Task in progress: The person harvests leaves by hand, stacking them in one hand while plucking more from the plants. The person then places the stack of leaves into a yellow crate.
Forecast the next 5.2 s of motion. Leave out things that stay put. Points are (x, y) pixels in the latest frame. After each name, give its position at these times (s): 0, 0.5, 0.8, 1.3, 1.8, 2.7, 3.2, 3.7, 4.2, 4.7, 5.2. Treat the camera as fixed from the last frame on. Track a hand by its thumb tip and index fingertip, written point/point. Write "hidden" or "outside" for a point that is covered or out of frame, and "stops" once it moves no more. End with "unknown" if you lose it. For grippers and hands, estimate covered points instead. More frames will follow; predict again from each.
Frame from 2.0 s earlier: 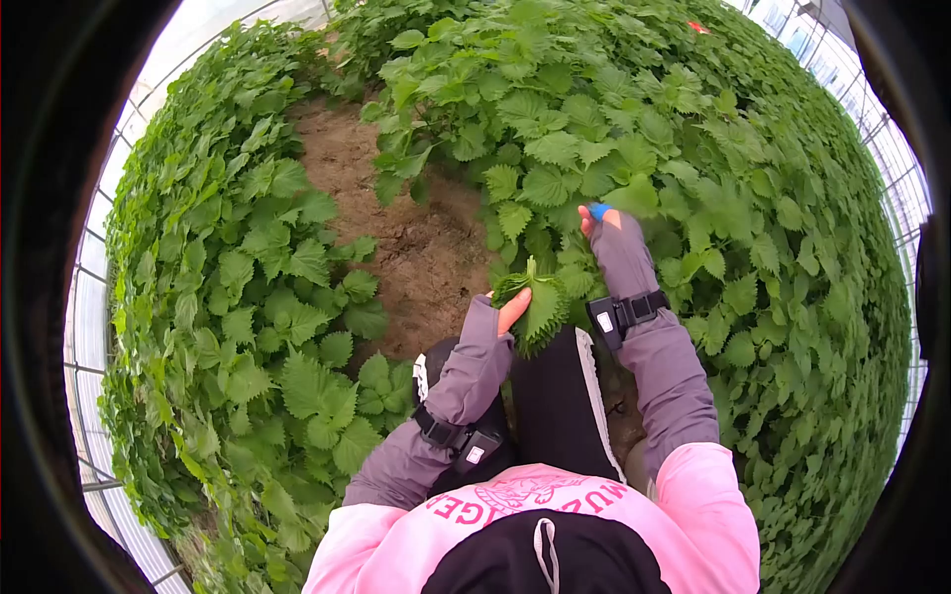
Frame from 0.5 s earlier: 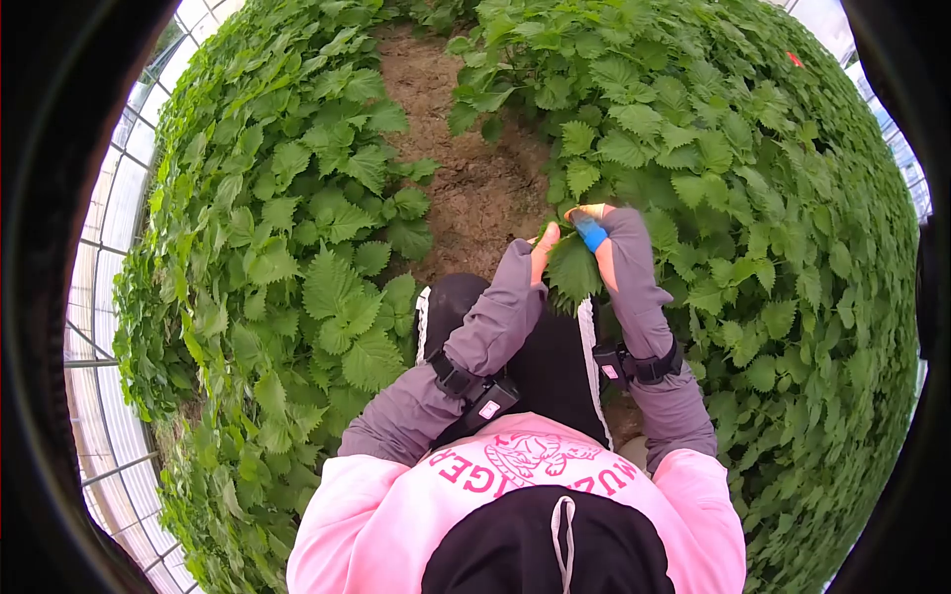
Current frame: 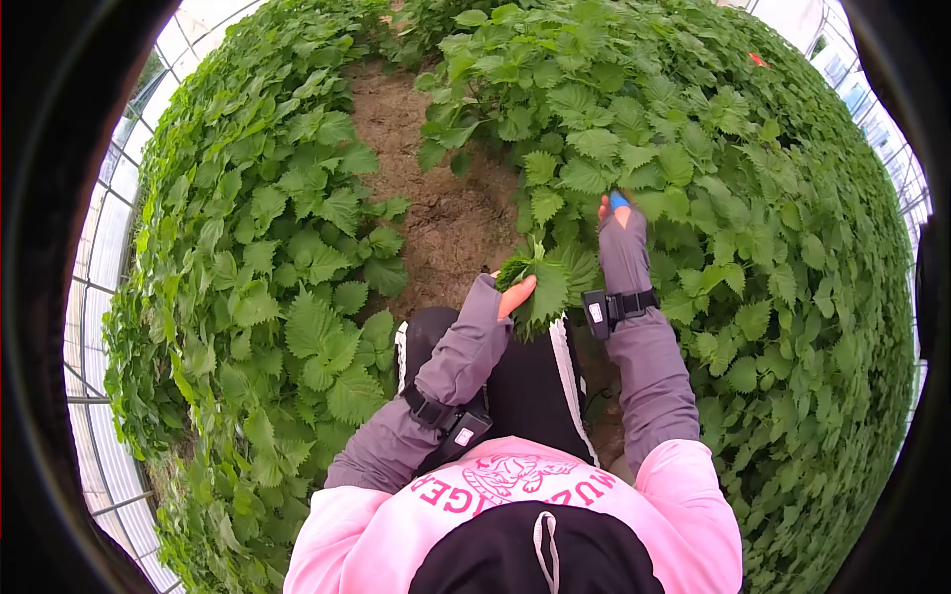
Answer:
stack of green leaves: (538, 287) (528, 289) (524, 292) (519, 301) (490, 289) (502, 307) (508, 318) (500, 280) (504, 267) (494, 256) (477, 248)
left hand: (539, 282)/(543, 271) (509, 317)/(535, 272) (524, 292)/(525, 282) (515, 294)/(526, 288) (453, 286)/(477, 278) (491, 299)/(496, 295) (497, 310)/(499, 301) (490, 274)/(497, 269) (493, 259)/(497, 260) (480, 245)/(487, 248) (459, 246)/(470, 244)
right hand: (623, 195)/(613, 192) (607, 185)/(600, 186) (624, 190)/(612, 194) (613, 211)/(618, 233) (606, 207)/(599, 188) (588, 292)/(579, 277) (522, 302)/(515, 276) (586, 134)/(601, 115) (579, 142)/(573, 143) (564, 118)/(557, 120) (468, 217)/(460, 217)

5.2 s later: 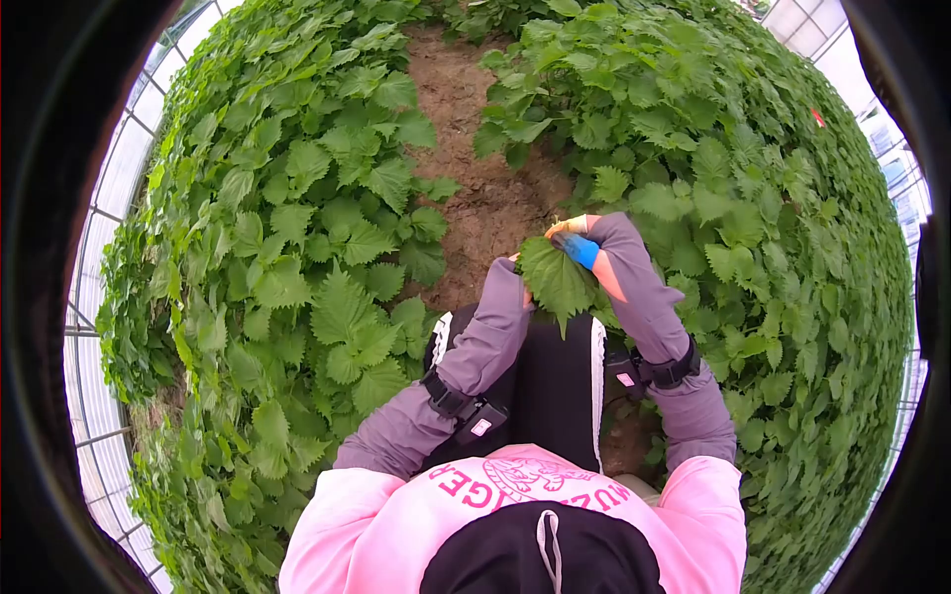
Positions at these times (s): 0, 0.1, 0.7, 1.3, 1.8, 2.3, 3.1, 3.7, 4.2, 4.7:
stack of green leaves: (557, 275) (557, 275) (560, 275) (554, 267) (552, 280) (551, 284) (567, 299) (582, 296) (575, 295) (573, 300)
left hand: (532, 264)/(544, 263) (533, 267)/(540, 264) (549, 266)/(553, 264) (545, 257)/(550, 257) (543, 268)/(551, 267) (549, 278)/(548, 267) (566, 283)/(578, 286) (579, 293)/(583, 286) (571, 286)/(573, 281) (555, 282)/(564, 284)
right hand: (563, 244)/(552, 240) (563, 242)/(555, 238) (636, 145)/(629, 139) (636, 170)/(629, 170) (636, 220)/(637, 215) (660, 208)/(657, 186) (582, 267)/(580, 255) (720, 209)/(718, 200) (724, 198)/(707, 197) (588, 269)/(578, 265)

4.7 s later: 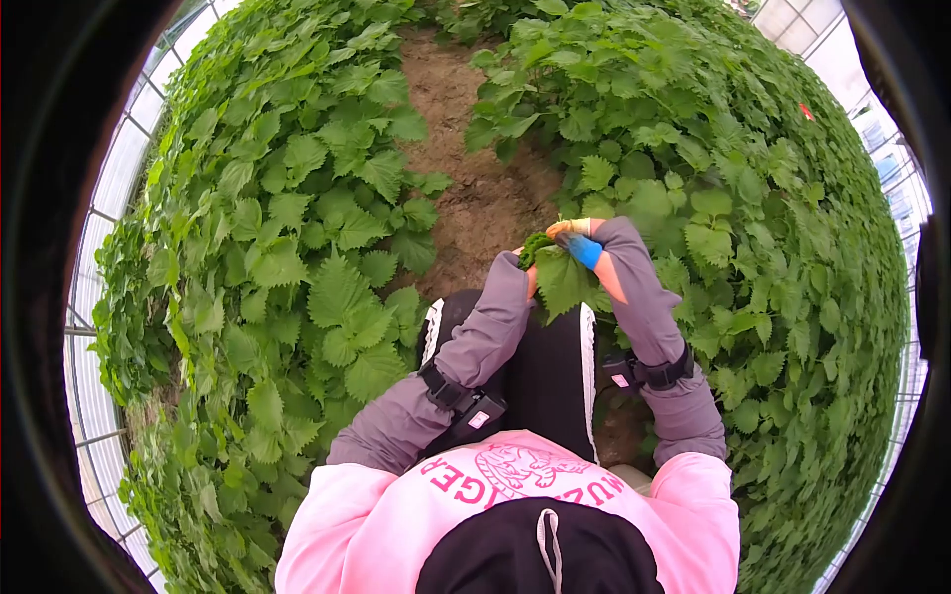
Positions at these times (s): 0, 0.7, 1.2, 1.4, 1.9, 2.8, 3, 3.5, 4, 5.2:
stack of green leaves: (559, 273) (556, 269) (564, 271) (564, 268) (578, 274) (679, 393) (684, 400) (682, 374) (687, 357) (652, 333)
left hand: (541, 259)/(550, 262) (550, 260)/(552, 262) (561, 261)/(560, 261) (558, 262)/(558, 262) (559, 256)/(577, 257) (678, 386)/(690, 369) (677, 390)/(679, 380) (685, 367)/(683, 359) (689, 349)/(688, 343) (640, 311)/(661, 310)
right hand: (570, 238)/(561, 236) (716, 186)/(711, 183) (695, 186)/(693, 179) (688, 201)/(689, 196) (645, 290)/(641, 288) (700, 399)/(705, 385) (703, 397)/(706, 394) (785, 358)/(782, 345) (765, 306)/(766, 296) (756, 338)/(761, 321)

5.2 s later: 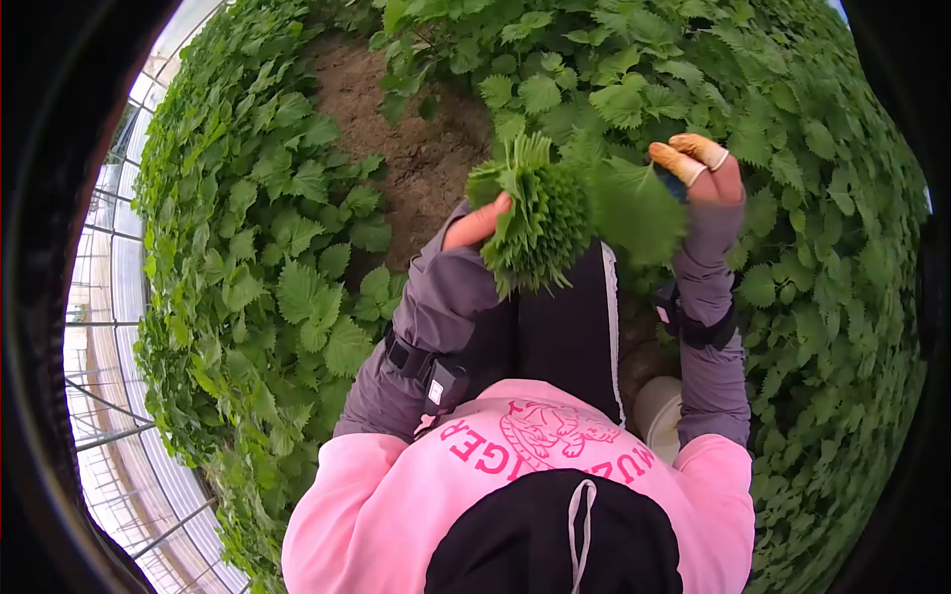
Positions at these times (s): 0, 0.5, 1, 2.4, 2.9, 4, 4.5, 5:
stack of green leaves: (532, 215) (587, 254) (614, 292) (706, 292) (709, 270) (716, 248) (736, 249) (712, 250)
left hand: (497, 197)/(538, 187) (580, 246)/(595, 235) (619, 264)/(627, 247) (713, 282)/(708, 269) (714, 255)/(706, 247) (719, 224)/(721, 231) (726, 257)/(736, 243) (687, 263)/(708, 236)
right hand: (675, 173)/(665, 148) (651, 217)/(637, 204) (647, 283)/(648, 265) (867, 245)/(863, 232) (843, 195)/(833, 191) (743, 212)/(743, 204) (846, 221)/(843, 212) (840, 212)/(839, 204)

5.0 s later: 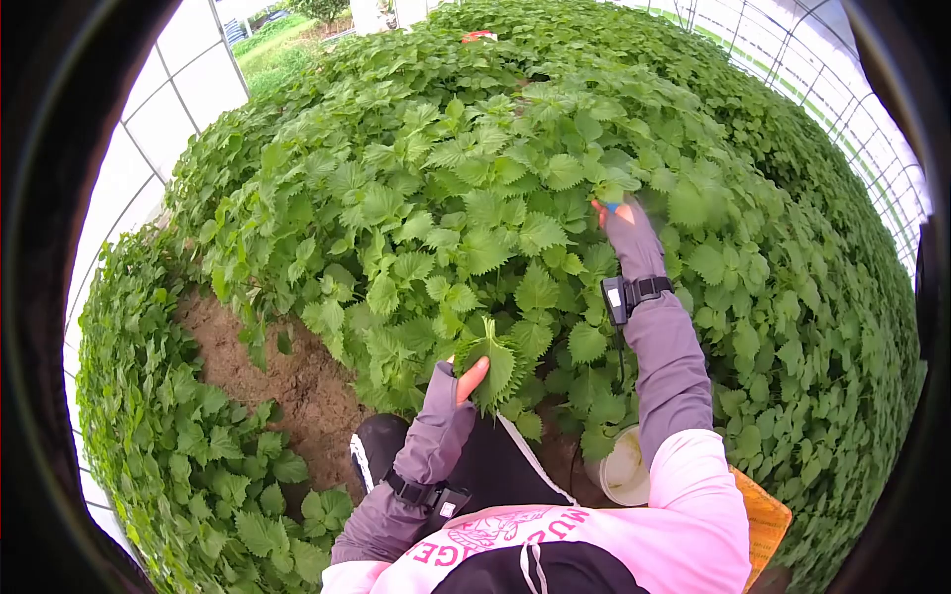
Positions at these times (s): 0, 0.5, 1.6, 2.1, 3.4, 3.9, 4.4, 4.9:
stack of green leaves: (492, 364) (495, 367) (515, 398) (520, 384) (522, 367) (527, 371) stops
left hand: (476, 389)/(482, 357) (475, 364)/(494, 345) (511, 385)/(511, 369) (512, 383)/(514, 370) (511, 363)/(510, 355) (524, 377)/(524, 360) stops
right hand: (611, 214)/(608, 206) (577, 294)/(569, 294) (525, 385)/(527, 374) (618, 308)/(620, 297) (559, 333)/(546, 330) (539, 337)/(534, 327) (709, 204)/(702, 200) (692, 218)/(692, 225)

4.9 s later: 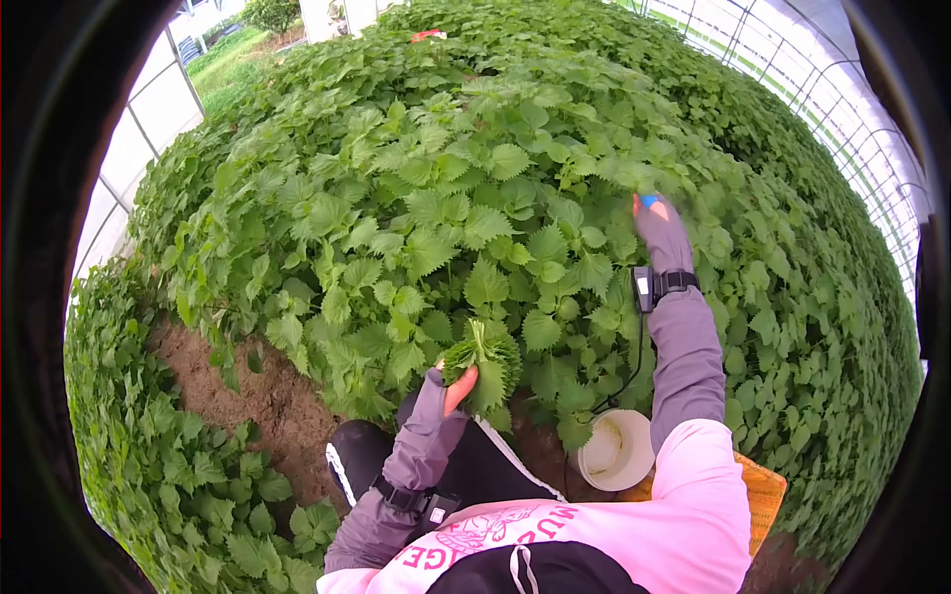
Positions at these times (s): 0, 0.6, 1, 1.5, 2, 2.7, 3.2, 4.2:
stack of green leaves: (484, 362) (471, 373) (475, 386) (486, 383) (526, 414) (532, 410) (517, 407) (519, 414)
left hand: (473, 369)/(480, 359) (455, 394)/(466, 376) (474, 412)/(478, 386) (476, 388)/(480, 377) (523, 410)/(523, 396) (525, 407)/(527, 394) (509, 403)/(513, 391) (512, 409)/(513, 404)
right hand: (643, 197)/(644, 204) (610, 254)/(602, 244) (543, 384)/(536, 373) (587, 387)/(577, 373) (540, 404)/(551, 390) (683, 257)/(675, 254) (676, 262)/(671, 267) (524, 381)/(527, 372)

